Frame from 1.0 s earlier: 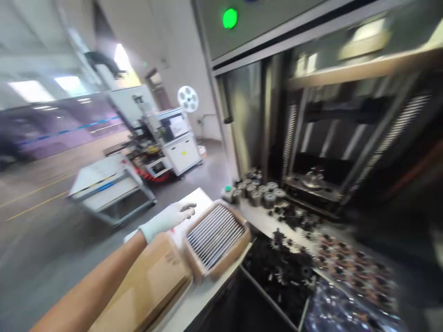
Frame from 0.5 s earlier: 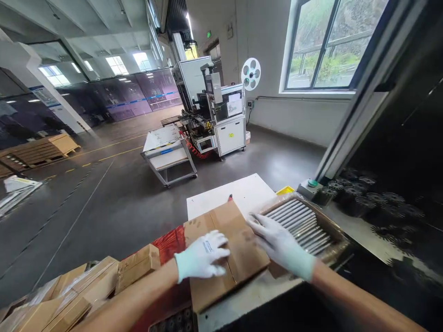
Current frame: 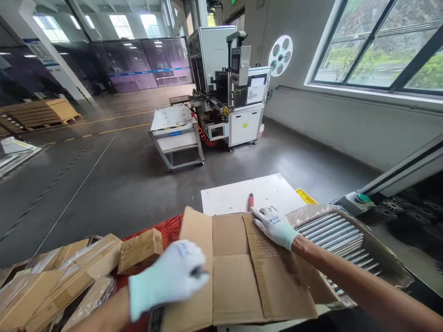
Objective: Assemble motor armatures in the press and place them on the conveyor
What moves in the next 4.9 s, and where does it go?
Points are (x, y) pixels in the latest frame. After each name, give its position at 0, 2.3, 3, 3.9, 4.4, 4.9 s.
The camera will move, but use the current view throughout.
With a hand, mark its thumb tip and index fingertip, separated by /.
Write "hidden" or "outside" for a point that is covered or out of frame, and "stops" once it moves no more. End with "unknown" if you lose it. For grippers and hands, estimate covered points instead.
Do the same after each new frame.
brown cardboard box with flaps: (232, 272) outside outside hidden hidden hidden
left hand: (204, 277)/(199, 276) outside/(240, 308) unknown
right hand: (257, 221)/(252, 209) (343, 323)/(309, 314) outside outside unknown

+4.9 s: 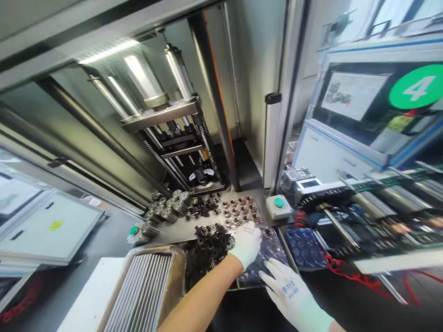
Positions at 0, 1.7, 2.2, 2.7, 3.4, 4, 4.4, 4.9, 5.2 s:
slotted steel armature core: hidden hidden hidden hidden (142, 227) (144, 230) (146, 233) (155, 216) (166, 185)
black star-shaped end insulator: hidden hidden hidden hidden (192, 230) (189, 217) (178, 168) (189, 164) (187, 164)
small copper commutator: (255, 229) (199, 169) hidden hidden hidden hidden hidden hidden hidden
left hand: (261, 236)/(261, 239) (204, 172)/(203, 173) (205, 179)/(201, 180) (205, 185)/(204, 179) (125, 226)/(129, 216) (139, 234)/(143, 226) (142, 238)/(146, 232) (150, 223)/(150, 221) (166, 189)/(163, 178)

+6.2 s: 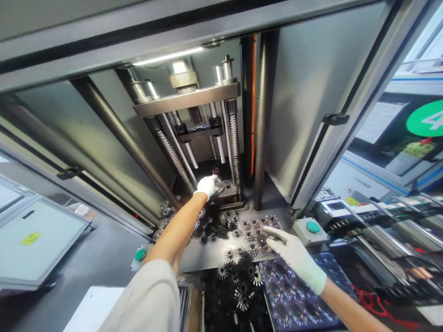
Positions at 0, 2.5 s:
left hand: (223, 186)/(219, 182) (226, 155)/(217, 151)
right hand: (269, 238)/(263, 226) (355, 252)/(338, 233)

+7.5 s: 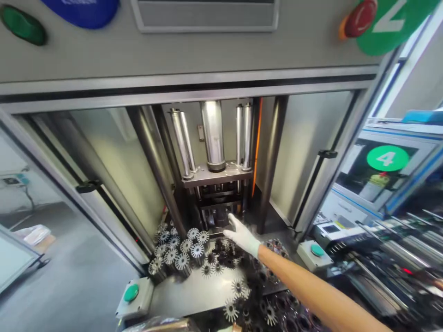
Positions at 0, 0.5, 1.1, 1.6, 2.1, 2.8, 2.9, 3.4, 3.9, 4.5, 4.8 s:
slotted steel armature core: (221, 218) (241, 232) (271, 253) (374, 255) (354, 265) hidden hidden hidden hidden hidden hidden
slotted steel armature core: (156, 271) (156, 271) (156, 271) hidden hidden (140, 298) (152, 285) (179, 273) (181, 273) (217, 197) (218, 198)
black star-shaped end insulator: hidden hidden hidden hidden hidden (232, 267) (235, 270) (266, 270) (220, 194) (224, 206) (224, 206)
small copper commutator: hidden hidden (218, 225) (223, 216) hidden hidden hidden hidden hidden hidden hidden

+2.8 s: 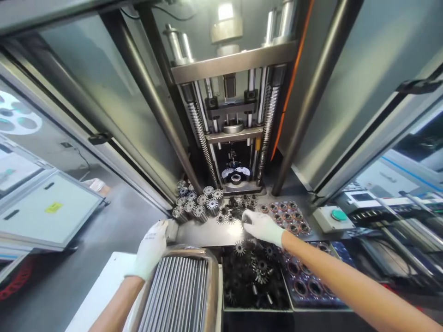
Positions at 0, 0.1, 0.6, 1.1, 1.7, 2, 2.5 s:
slotted steel armature core: (170, 231) (178, 224) (199, 219) (200, 219) (234, 157) (235, 159) (226, 177)
black star-shaped end insulator: (245, 219) (248, 223) (282, 227) (237, 153) (241, 165) stops
black star-shaped end insulator: hidden hidden hidden hidden (259, 228) (263, 232) (278, 225)
left hand: (164, 233)/(169, 221) (178, 226)/(182, 213) (200, 221)/(202, 215) (201, 223)/(201, 218) (237, 157)/(236, 150) (239, 160)/(239, 156) (232, 186)/(229, 181)
right hand: (248, 225)/(243, 219) (254, 225)/(245, 217) (289, 228)/(280, 223) (242, 155)/(238, 150) (265, 223)/(257, 211) (269, 236)/(262, 231) (284, 229)/(274, 225)

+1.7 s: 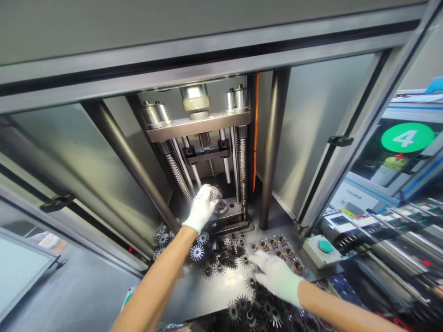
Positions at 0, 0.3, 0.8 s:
slotted steel armature core: (215, 196) (217, 196) (209, 219)
black star-shaped end insulator: (251, 279) (255, 283) (267, 276)
left hand: (216, 199)/(215, 192) (220, 200)/(219, 195) (214, 232)/(211, 225)
right hand: (255, 271)/(245, 256) (262, 288)/(254, 282) (274, 281)/(264, 276)

